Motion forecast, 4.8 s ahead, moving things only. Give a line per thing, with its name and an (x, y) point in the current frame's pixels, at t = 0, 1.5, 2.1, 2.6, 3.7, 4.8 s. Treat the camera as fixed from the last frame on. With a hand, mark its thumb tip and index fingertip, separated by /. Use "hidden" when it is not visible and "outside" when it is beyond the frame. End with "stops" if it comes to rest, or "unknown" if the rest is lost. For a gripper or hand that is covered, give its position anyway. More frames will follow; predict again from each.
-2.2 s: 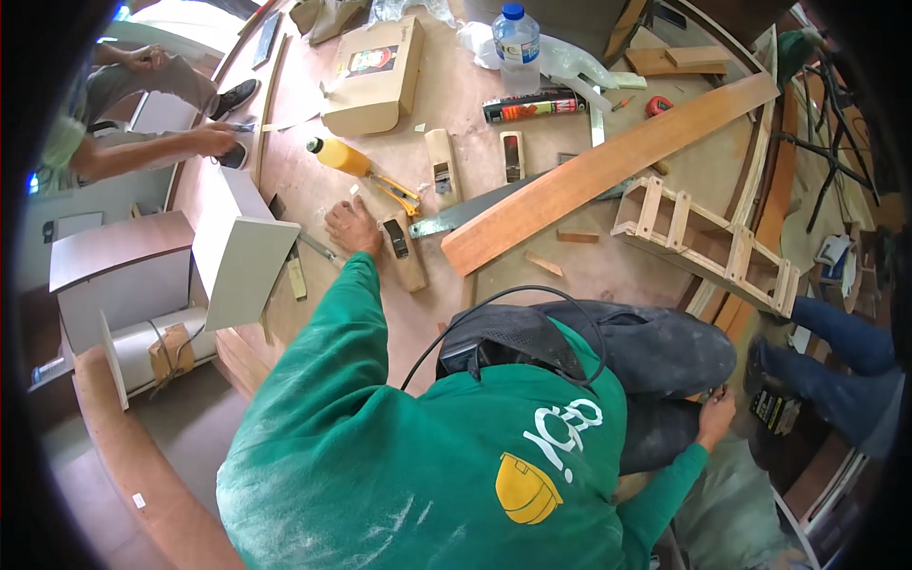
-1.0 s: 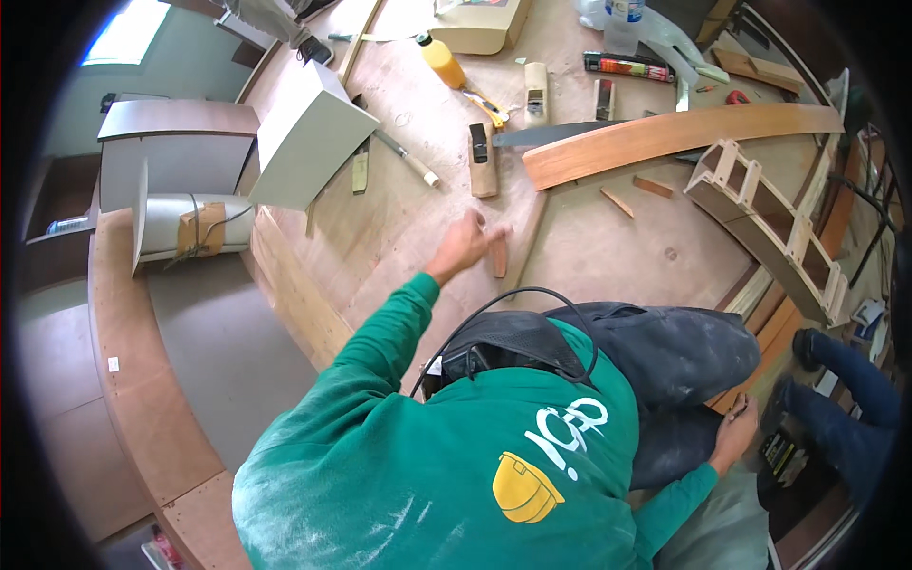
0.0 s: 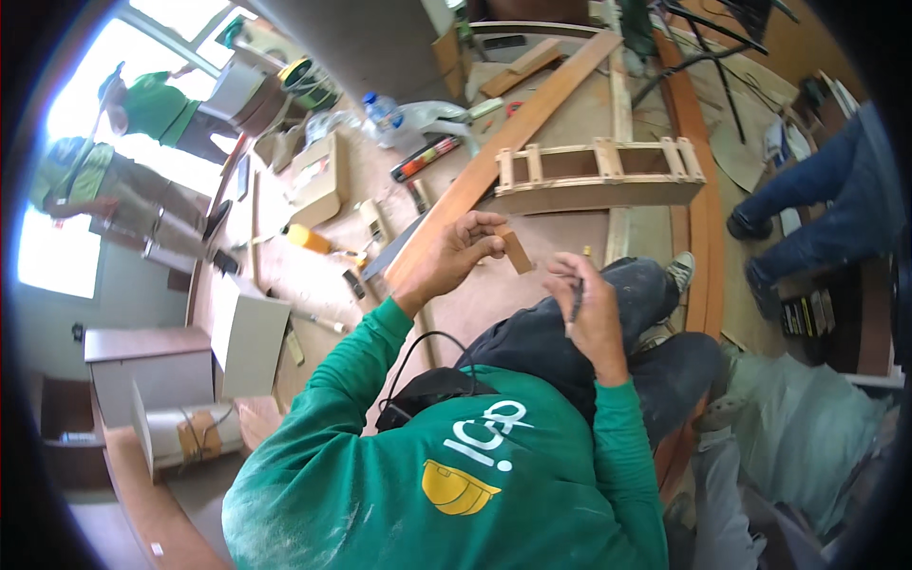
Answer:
long orange-brown wooden plank: (499, 150) (486, 153) (605, 177) (633, 203) (637, 197) (702, 207)
small angle-cut wooden block: (516, 251) (534, 287) (652, 386) (640, 373) (647, 375) (718, 378)
black pencil with yellow end: (579, 296) (560, 313) (664, 426) (661, 398) (655, 410) (706, 427)
left hand: (499, 242)/(502, 223) (411, 268)/(406, 241) (618, 239)/(615, 269) (663, 292)/(651, 313) (657, 299)/(663, 291) (761, 309)/(752, 331)
right hand: (553, 279)/(559, 260) (530, 302)/(541, 279) (639, 385)/(668, 362) (640, 380)/(660, 357) (641, 381)/(668, 364) (718, 392)/(748, 385)

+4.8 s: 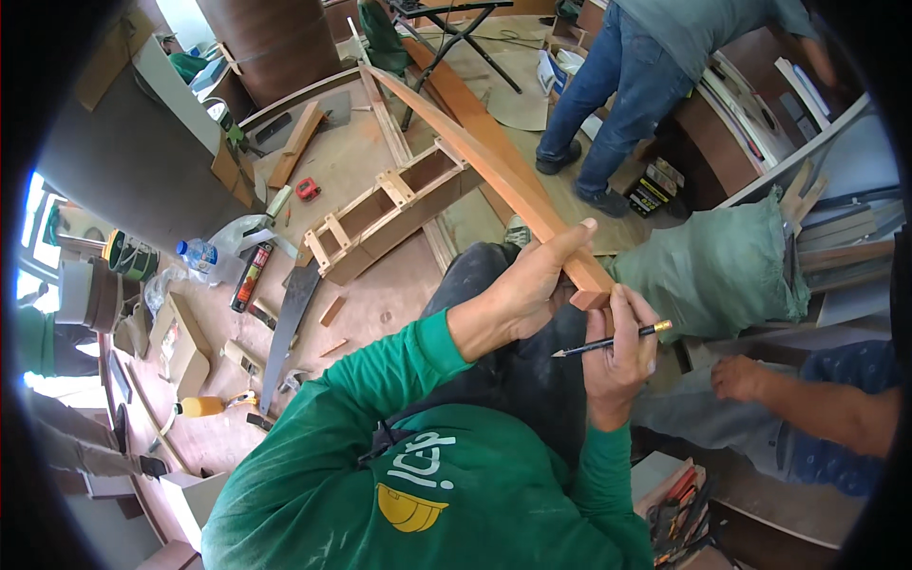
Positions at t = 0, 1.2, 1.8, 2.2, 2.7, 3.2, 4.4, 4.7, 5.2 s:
long orange-brown wooden plank: (499, 174) (380, 210) (389, 228) (379, 250) (342, 269) (370, 250) (429, 174) (426, 176) (441, 184)
small angle-cut wooden block: (589, 299) (591, 311) (530, 296) (467, 301) (455, 305) (460, 366) (562, 289) (555, 286) (534, 271)
black pencil with yellow end: (610, 341) (606, 346) (556, 328) (500, 323) (494, 329) (508, 382) (573, 306) (569, 302) (553, 302)
left hand: (588, 221)/(595, 242) (328, 251)/(388, 237) (392, 342)/(413, 321) (407, 392)/(422, 363) (397, 394)/(406, 365) (438, 314)/(442, 303) (537, 251)/(556, 218) (538, 262)/(553, 219) (539, 287)/(547, 249)
right hand: (601, 308)/(619, 285) (596, 331)/(572, 303) (530, 313)/(514, 292) (469, 320)/(480, 296) (459, 326)/(462, 298) (474, 369)/(480, 350) (553, 276)/(568, 270) (549, 276)/(563, 271) (533, 283)/(550, 269)

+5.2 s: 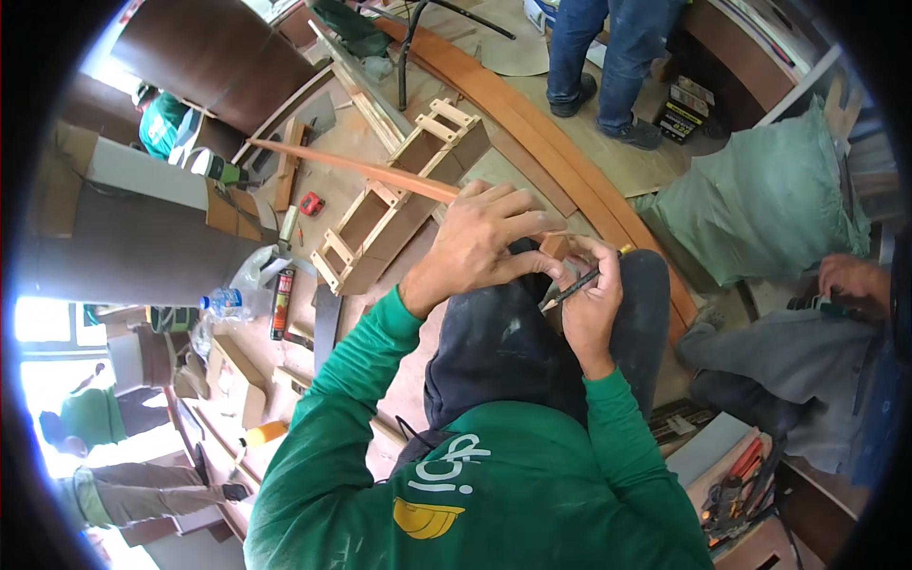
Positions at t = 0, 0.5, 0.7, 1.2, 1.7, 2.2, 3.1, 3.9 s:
long orange-brown wooden plank: (413, 182) (423, 182) (423, 179) (447, 179) (453, 175) (435, 170) (396, 151) (405, 163)
small angle-cut wooden block: (554, 249) (540, 252) (537, 252) (532, 254) (534, 248) (534, 245) (545, 223) hidden
black pencil with yellow end: (581, 282) (584, 283) (581, 282) (579, 285) (580, 280) (586, 278) (596, 263) (610, 263)
left hand: (556, 275)/(558, 226) (544, 277)/(546, 231) (540, 281)/(545, 230) (532, 280)/(545, 236) (534, 268)/(551, 227) (537, 266)/(552, 225) (539, 247)/(557, 219) (576, 231)/(550, 178)
right hand: (554, 264)/(573, 243) (565, 258)/(551, 251) (564, 257)/(551, 248) (558, 258)/(544, 253) (559, 255)/(544, 249) (558, 245)/(535, 228) (570, 231)/(546, 221) (589, 233)/(565, 203)

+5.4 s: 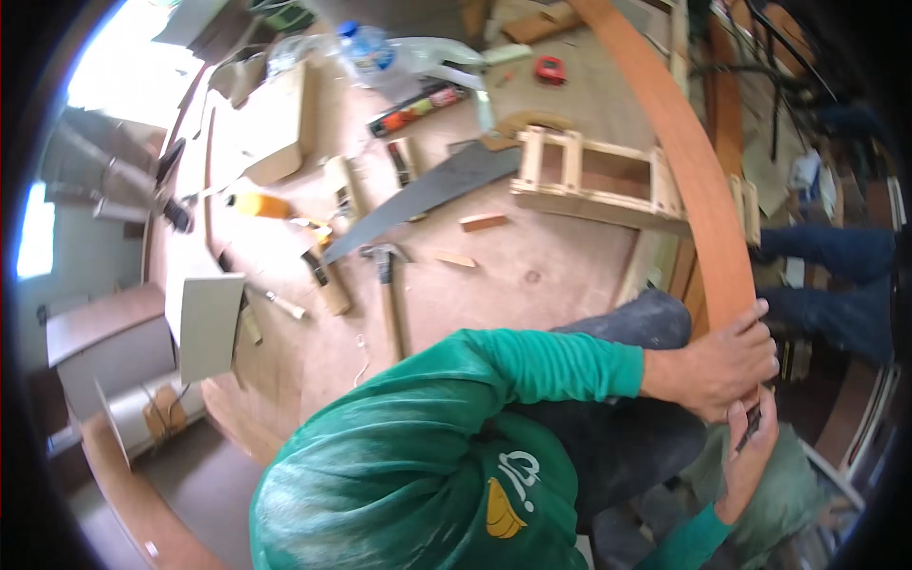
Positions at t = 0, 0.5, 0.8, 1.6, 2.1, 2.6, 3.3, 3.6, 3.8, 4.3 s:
long orange-brown wooden plank: (694, 164) (674, 126) (637, 144) (628, 209) (628, 214) (631, 221) (626, 190) (611, 187) (598, 207) (585, 268)
small angle-cut wooden block: hidden hidden hidden (625, 396) (623, 394) (622, 392) (627, 388) (613, 400) (590, 409) (569, 417)
small reddish wooden offcut: (483, 222) (483, 222) (483, 222) (498, 255) (510, 281) (507, 265) (507, 266) (521, 267) stops
black pencil with yellow end: (750, 427) (762, 410) (710, 424) (663, 413) (664, 409) (662, 408) (667, 404) (648, 418) (634, 428) (588, 456)
left hand: (744, 402)/(762, 370) (743, 401)/(761, 364) (676, 407)/(702, 365) (492, 237)/(490, 223) (501, 284)/(497, 275) (508, 279)/(504, 254) (504, 274)/(491, 252) (548, 370)/(548, 340) (557, 384)/(563, 367) (550, 396)/(576, 402)
right hand: (736, 403)/(749, 383) (747, 393)/(761, 368) (699, 403)/(702, 380) (650, 384)/(640, 377) (649, 383)/(638, 370) (649, 382)/(638, 369) (654, 380)/(645, 368) (636, 391)/(640, 381) (611, 401)/(628, 393) (553, 421)/(596, 402)

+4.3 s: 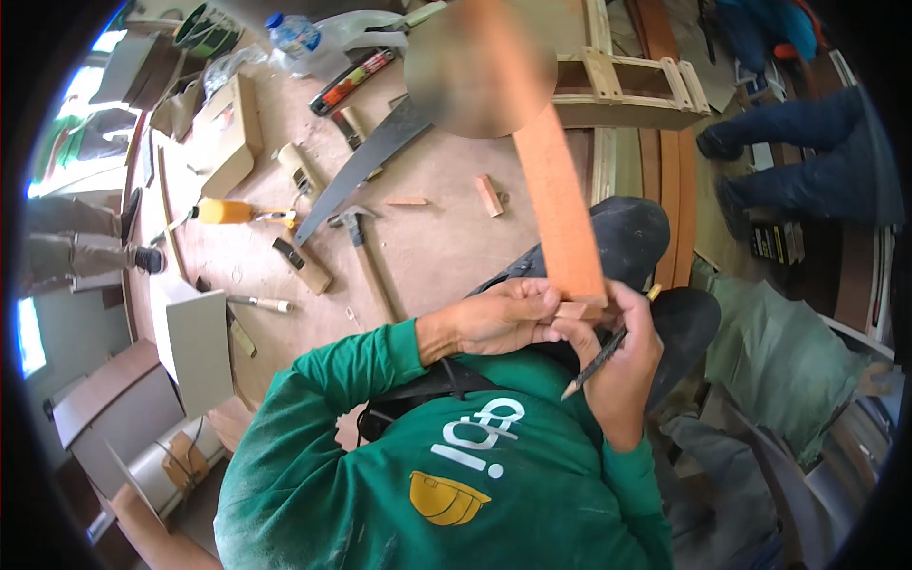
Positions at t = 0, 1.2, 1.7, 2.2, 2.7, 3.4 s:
long orange-brown wooden plank: (544, 157) (547, 127) (555, 118) (576, 112) (581, 113) (607, 117)
small angle-cut wooden block: (576, 312) (591, 301) (606, 290) (603, 274) (618, 267) (602, 253)
black pencil with yellow end: (608, 348) (644, 333) (634, 317) (635, 304) (648, 302) (613, 311)
left hand: (549, 297)/(578, 300) (572, 282)/(594, 251) (577, 281)/(567, 241) (587, 298)/(625, 266) (602, 291)/(637, 267) (593, 270)/(623, 250)
right hand: (560, 318)/(598, 287) (590, 302)/(626, 275) (596, 289)/(626, 280) (600, 277)/(630, 284) (621, 267)/(646, 278) (611, 278)/(588, 272)

